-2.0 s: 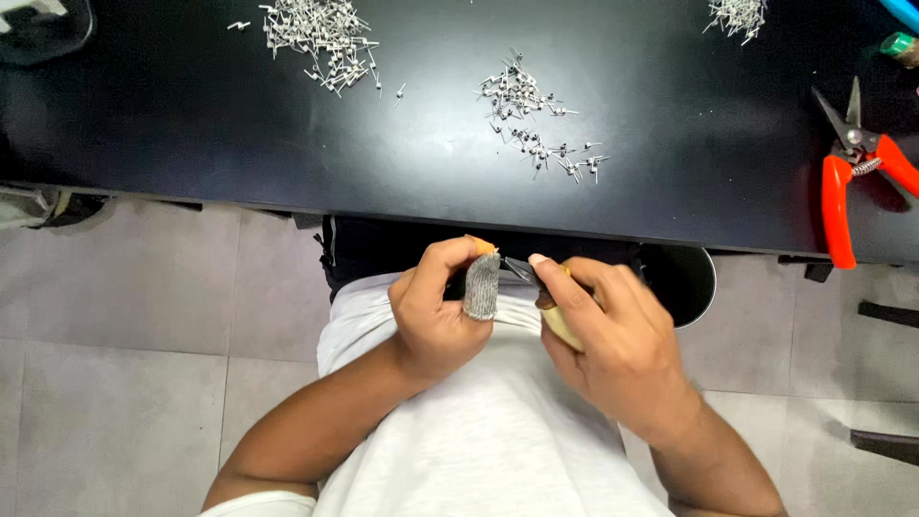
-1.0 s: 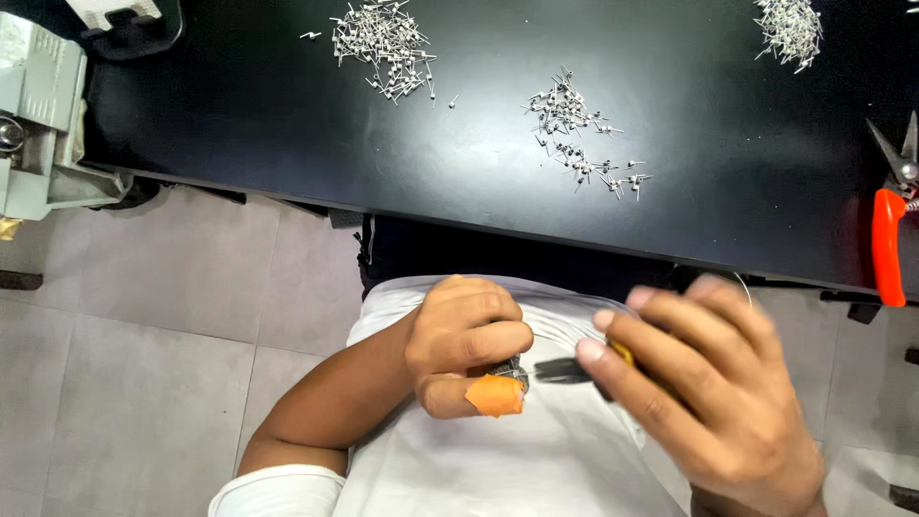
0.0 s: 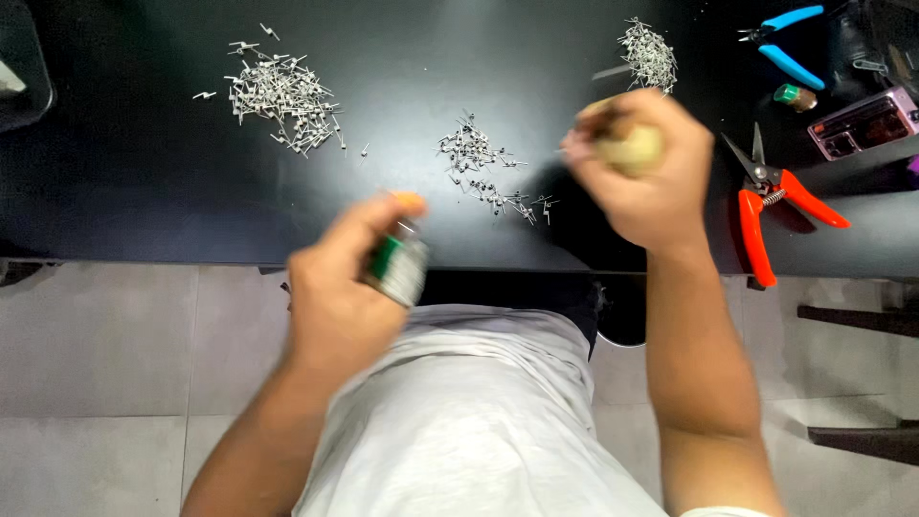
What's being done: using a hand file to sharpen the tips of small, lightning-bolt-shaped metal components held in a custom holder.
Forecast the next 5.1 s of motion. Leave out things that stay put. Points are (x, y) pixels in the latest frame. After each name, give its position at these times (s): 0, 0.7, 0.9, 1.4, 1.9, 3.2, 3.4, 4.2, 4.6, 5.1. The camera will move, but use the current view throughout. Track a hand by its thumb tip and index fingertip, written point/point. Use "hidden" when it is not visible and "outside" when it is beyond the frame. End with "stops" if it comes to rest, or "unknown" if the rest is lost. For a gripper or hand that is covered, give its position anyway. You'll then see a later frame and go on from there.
hand tool with bulbous cream handle: (623, 136) (584, 301) (527, 328) (522, 337) (521, 337) (519, 341) (516, 339) (523, 345) (517, 349) (528, 352)
green-handled holder: (388, 256) (433, 293) (445, 302) (442, 306) hidden (437, 312) (439, 311) (440, 313) (440, 314) (436, 328)
lightning-bolt metal piece: hidden hidden (485, 275) (482, 280) (482, 273) (479, 289) (478, 286) (469, 292) stops
left hand: (412, 246)/(420, 211) (500, 303)/(529, 297) (477, 293)/(487, 267) (475, 302)/(486, 272) (449, 278)/(469, 270) (431, 327)/(477, 285) (433, 324)/(472, 281) (458, 317)/(461, 282) (456, 298)/(470, 288) (429, 316)/(467, 308)
right hand: (569, 142)/(604, 124) (528, 300)/(557, 273) (505, 347)/(507, 277) (501, 353)/(500, 295) (502, 350)/(502, 294) (498, 359)/(496, 300) (496, 357)/(493, 300) (502, 360)/(496, 306) (504, 365)/(501, 305) (509, 369)/(504, 311)

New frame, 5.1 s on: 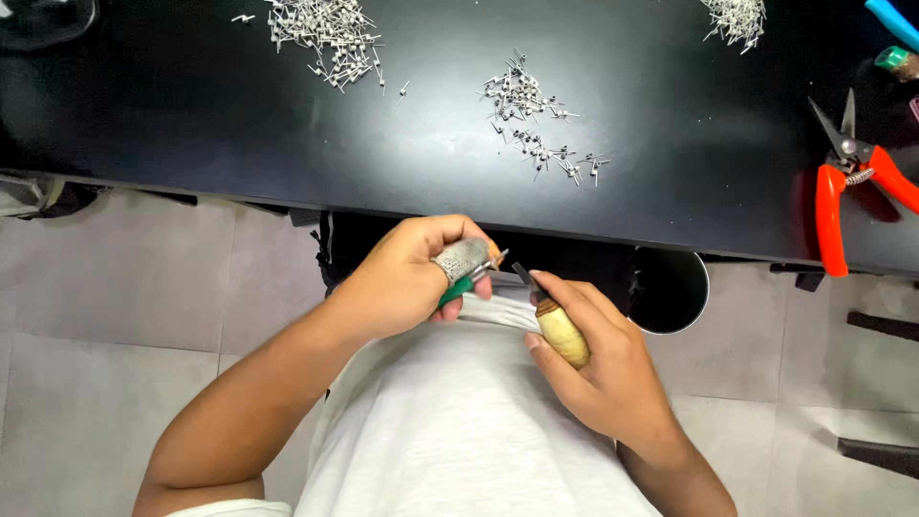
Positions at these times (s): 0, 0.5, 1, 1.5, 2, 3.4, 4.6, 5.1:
hand tool with bulbous cream handle: (554, 320) (548, 313) (542, 314) (547, 317) (547, 316) (551, 319) (590, 365) (689, 174)
green-handled holder: (459, 286) (456, 269) (461, 271) (465, 269) (462, 265) (479, 303) (493, 368) (352, 110)
lightning-bolt metal piece: (501, 257) (510, 251) (513, 250) (514, 252) (508, 245) hidden hidden (377, 58)
left hand: (454, 273)/(494, 269) (506, 280)/(515, 250) (496, 271)/(519, 260) (464, 286)/(513, 256) (463, 277)/(508, 253) (496, 257)/(500, 265) (505, 379)/(495, 378) (387, 80)/(357, 54)
right hand: (532, 336)/(534, 275) (523, 329)/(527, 267) (521, 330)/(524, 272) (525, 331)/(526, 271) (527, 331)/(529, 272) (531, 331)/(526, 274) (584, 356)/(558, 352) (635, 193)/(662, 151)

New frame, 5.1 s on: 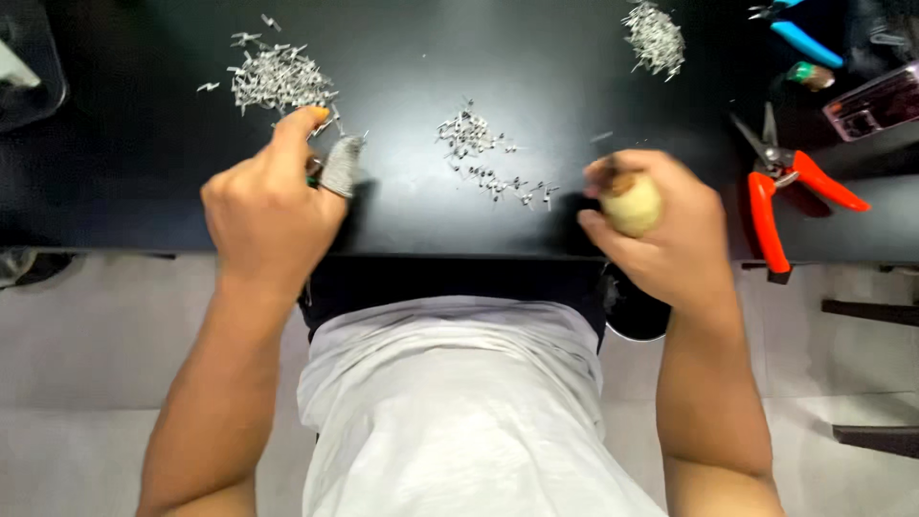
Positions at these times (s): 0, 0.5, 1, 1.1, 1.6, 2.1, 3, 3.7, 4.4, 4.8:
hand tool with bulbous cream handle: (627, 195) (582, 167) (614, 164) (623, 164) (621, 161) (568, 186) (592, 294) (514, 321) stops
green-handled holder: (316, 165) (318, 173) (384, 100) (354, 86) (342, 116) (345, 175) hidden (428, 288) (420, 288) (414, 289)
lightning-bolt metal piece: (335, 118) (375, 81) (411, 72) (374, 55) hidden hidden hidden hidden hidden hidden
left hand: (347, 135)/(317, 116) (342, 150)/(326, 107) (382, 104)/(408, 65) (365, 77)/(374, 49) (356, 122)/(348, 93) (377, 157)/(368, 126) (489, 292)/(518, 286) (462, 285)/(474, 254) (414, 266)/(463, 244) (460, 286)/(479, 263)
right hand: (584, 215)/(601, 177) (558, 182)/(562, 162) (572, 175)/(583, 162) (576, 175)/(590, 161) (573, 176)/(588, 151) (555, 186)/(556, 178) (534, 281)/(564, 260) (491, 337)/(490, 278) (497, 339)/(493, 277) (495, 326)/(494, 275)

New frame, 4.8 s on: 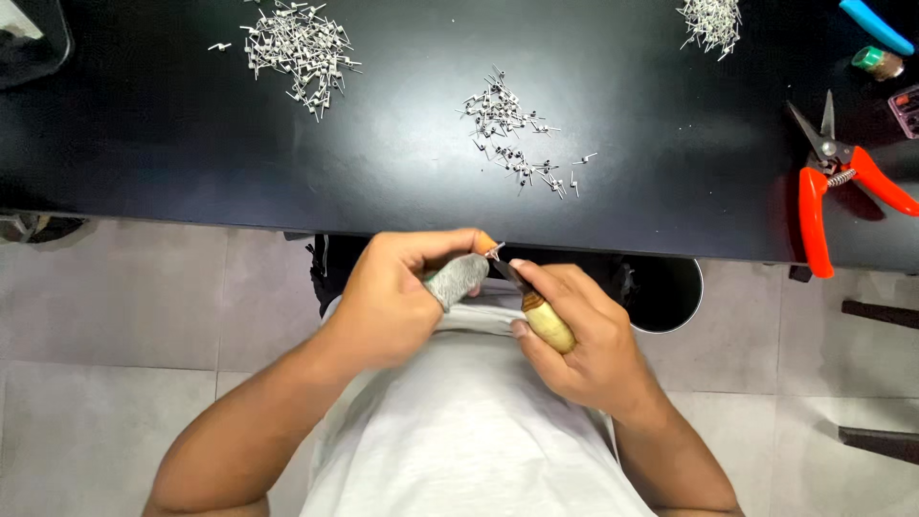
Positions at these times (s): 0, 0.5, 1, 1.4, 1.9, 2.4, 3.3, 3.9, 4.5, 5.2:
hand tool with bulbous cream handle: (540, 312) (539, 316) (535, 319) (539, 316) (538, 322) (534, 320) (539, 315) (530, 326) (569, 344) (596, 277)
green-handled holder: (434, 276) (437, 276) (439, 276) (445, 275) (445, 282) (448, 281) (455, 302) (460, 316) (396, 254) (309, 172)
lightning-bolt metal piece: (495, 250) (497, 247) (498, 251) (495, 251) (501, 256) (497, 260) (482, 255) (487, 296) (494, 348) hidden
left hand: (482, 275)/(504, 253) (453, 260)/(487, 253) (488, 269)/(505, 249) (445, 290)/(496, 258) (495, 272)/(506, 263) (462, 290)/(501, 266) (426, 301)/(477, 266) (475, 272)/(476, 277) (472, 379)/(477, 355) (429, 271)/(383, 282)
right hand: (516, 319)/(519, 266) (516, 329)/(516, 272) (514, 327)/(515, 268) (517, 330)/(518, 271) (516, 333)/(518, 276) (512, 335)/(511, 275) (517, 333)/(509, 271) (515, 337)/(505, 282) (568, 350)/(550, 334) (567, 305)/(540, 292)

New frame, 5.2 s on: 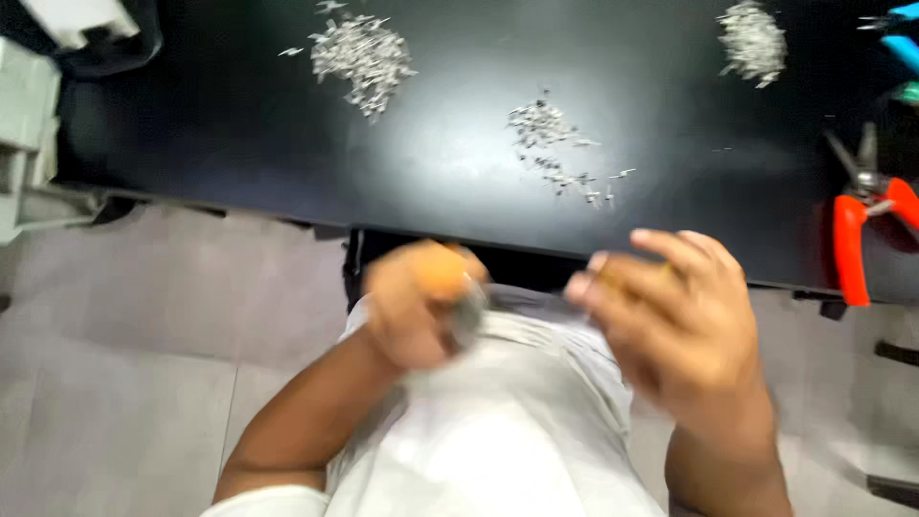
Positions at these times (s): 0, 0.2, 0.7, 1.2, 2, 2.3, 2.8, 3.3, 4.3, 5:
hand tool with bulbous cream handle: (632, 284) (720, 188) (668, 165) (675, 288) (583, 320) (577, 317) (578, 319) (574, 320) (572, 327) (584, 321)
green-handled holder: (365, 169) (343, 144) (373, 150) (423, 200) (495, 271) (498, 277) hidden hidden (488, 272) (480, 280)
lightning-bolt metal piece: (625, 172) (625, 172) (609, 241) (595, 303) (538, 246) (544, 255) (542, 248) (541, 258) (538, 262) (527, 256)
left hand: (468, 268)/(425, 276) (367, 107)/(352, 76) (411, 144)/(393, 95) (567, 305)/(591, 305) (535, 270)/(543, 244) (536, 279)/(549, 251) (485, 280)/(539, 240) (523, 279)/(543, 274) (501, 279)/(539, 265) (514, 285)/(528, 255)
right hand: (601, 309)/(575, 295) (652, 207)/(715, 123) (626, 170)/(644, 147) (604, 307)/(641, 269) (549, 332)/(567, 271) (553, 328)/(562, 270) (555, 328)/(562, 272) (553, 329)/(558, 275) (549, 340)/(554, 284) (560, 336)/(565, 277)

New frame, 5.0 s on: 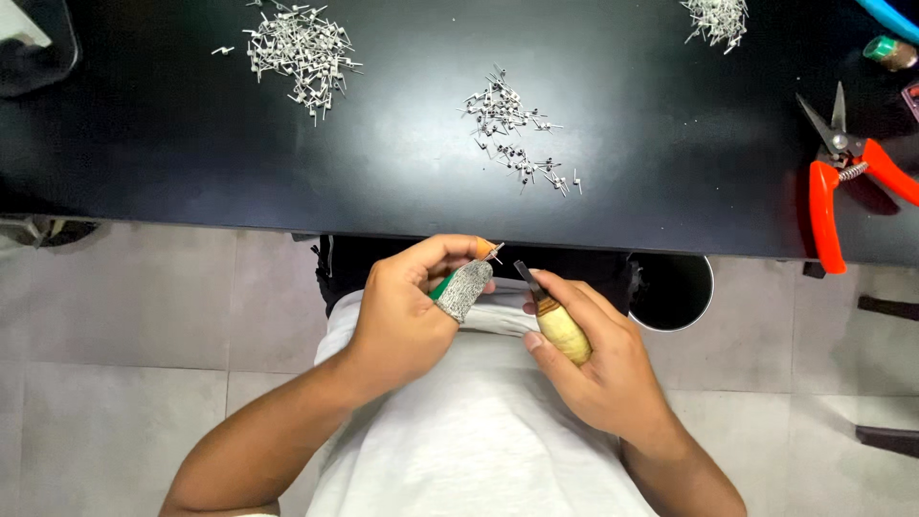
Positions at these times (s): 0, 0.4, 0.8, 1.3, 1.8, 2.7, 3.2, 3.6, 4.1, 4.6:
hand tool with bulbous cream handle: (554, 317) (552, 321) (547, 324) (543, 327) (575, 365) (572, 338) (658, 159) (600, 163) (651, 259) (559, 307)
green-handled holder: (444, 284) (449, 293) (453, 301) (453, 297) (475, 377) (463, 372) (275, 138) (318, 173) (395, 226) (460, 271)
lightning-bolt metal piece: (495, 251) (499, 258) (488, 268) (489, 315) (490, 386) (481, 384) hidden hidden hidden hidden
lightning-bolt metal piece: hidden hidden hidden hidden hidden hidden hidden hidden (574, 282) (510, 244)
left hand: (480, 287)/(491, 255) (446, 294)/(494, 267) (492, 288)/(476, 256) (486, 281)/(485, 266) (479, 384)/(458, 387) (470, 383)/(480, 356) (313, 100)/(279, 72) (358, 148)/(320, 81) (531, 293)/(565, 292) (505, 268)/(514, 240)
right hand: (532, 335)/(533, 274) (526, 340)/(527, 278) (527, 335)/(519, 282) (534, 329)/(526, 279) (576, 370)/(554, 361) (565, 352)/(550, 332) (614, 181)/(633, 143) (574, 169)/(580, 148) (577, 278)/(615, 236) (532, 320)/(544, 249)

